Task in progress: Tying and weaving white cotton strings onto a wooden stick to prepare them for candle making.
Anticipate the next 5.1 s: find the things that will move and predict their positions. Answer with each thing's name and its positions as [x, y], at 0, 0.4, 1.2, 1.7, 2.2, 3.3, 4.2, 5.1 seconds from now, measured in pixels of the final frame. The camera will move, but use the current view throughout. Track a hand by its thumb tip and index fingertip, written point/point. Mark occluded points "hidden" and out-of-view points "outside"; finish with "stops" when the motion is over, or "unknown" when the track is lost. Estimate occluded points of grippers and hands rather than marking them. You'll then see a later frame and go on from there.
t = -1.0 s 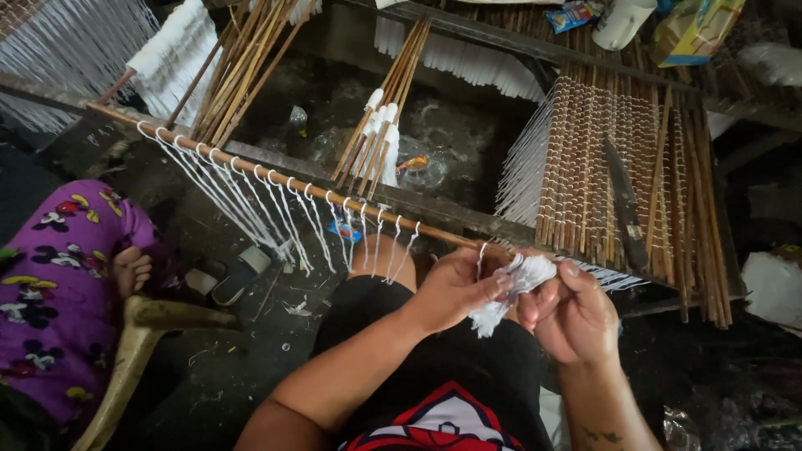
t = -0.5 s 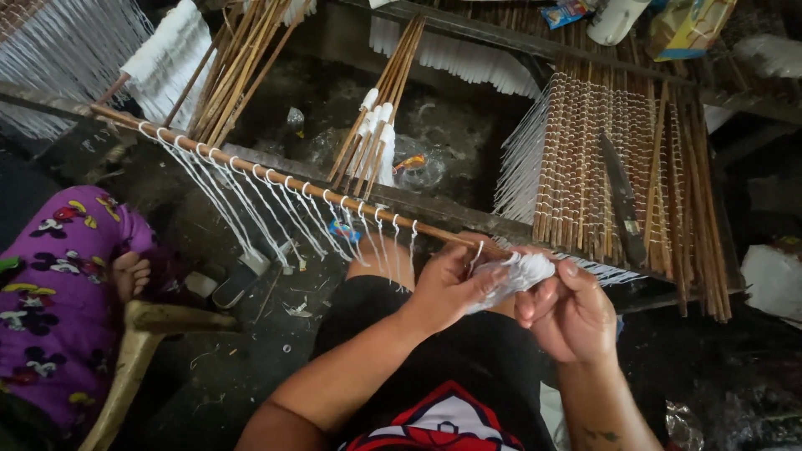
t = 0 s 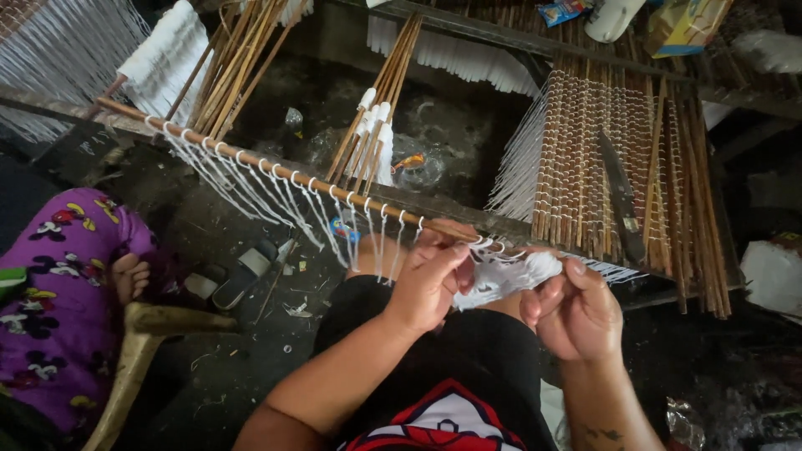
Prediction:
wooden stick with looped white strings: [313, 183] [315, 156] [307, 171] [304, 175] [307, 177] [315, 163] [331, 169] [300, 180]
left hand: [469, 249]/[471, 238] [491, 270]/[489, 247] [487, 266]/[491, 260] [480, 266]/[487, 259] [480, 275]/[486, 272] [513, 278]/[515, 267] [502, 268]/[505, 264] [513, 275]/[513, 268]
right hand: [574, 270]/[533, 245] [582, 267]/[557, 299] [569, 271]/[559, 303] [568, 275]/[559, 306] [568, 276]/[557, 310] [577, 272]/[557, 302] [575, 272]/[547, 288] [570, 276]/[550, 307]

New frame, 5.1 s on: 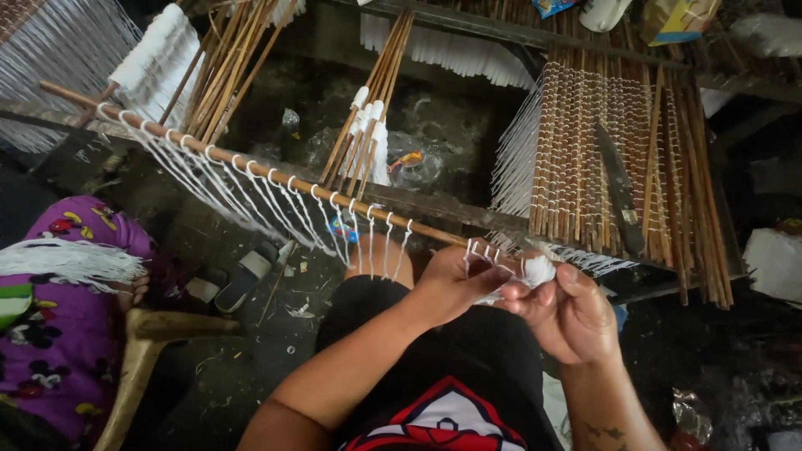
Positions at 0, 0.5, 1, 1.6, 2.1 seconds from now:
wooden stick with looped white strings: [291, 182] [299, 164] [301, 144] [298, 140] [312, 129]
left hand: [508, 271]/[508, 264] [467, 252]/[477, 266] [457, 238]/[460, 256] [424, 227]/[430, 240] [429, 221]/[434, 236]
right hand: [565, 270]/[545, 302] [570, 270]/[554, 298] [568, 272]/[553, 302] [569, 276]/[551, 282] [573, 272]/[549, 276]

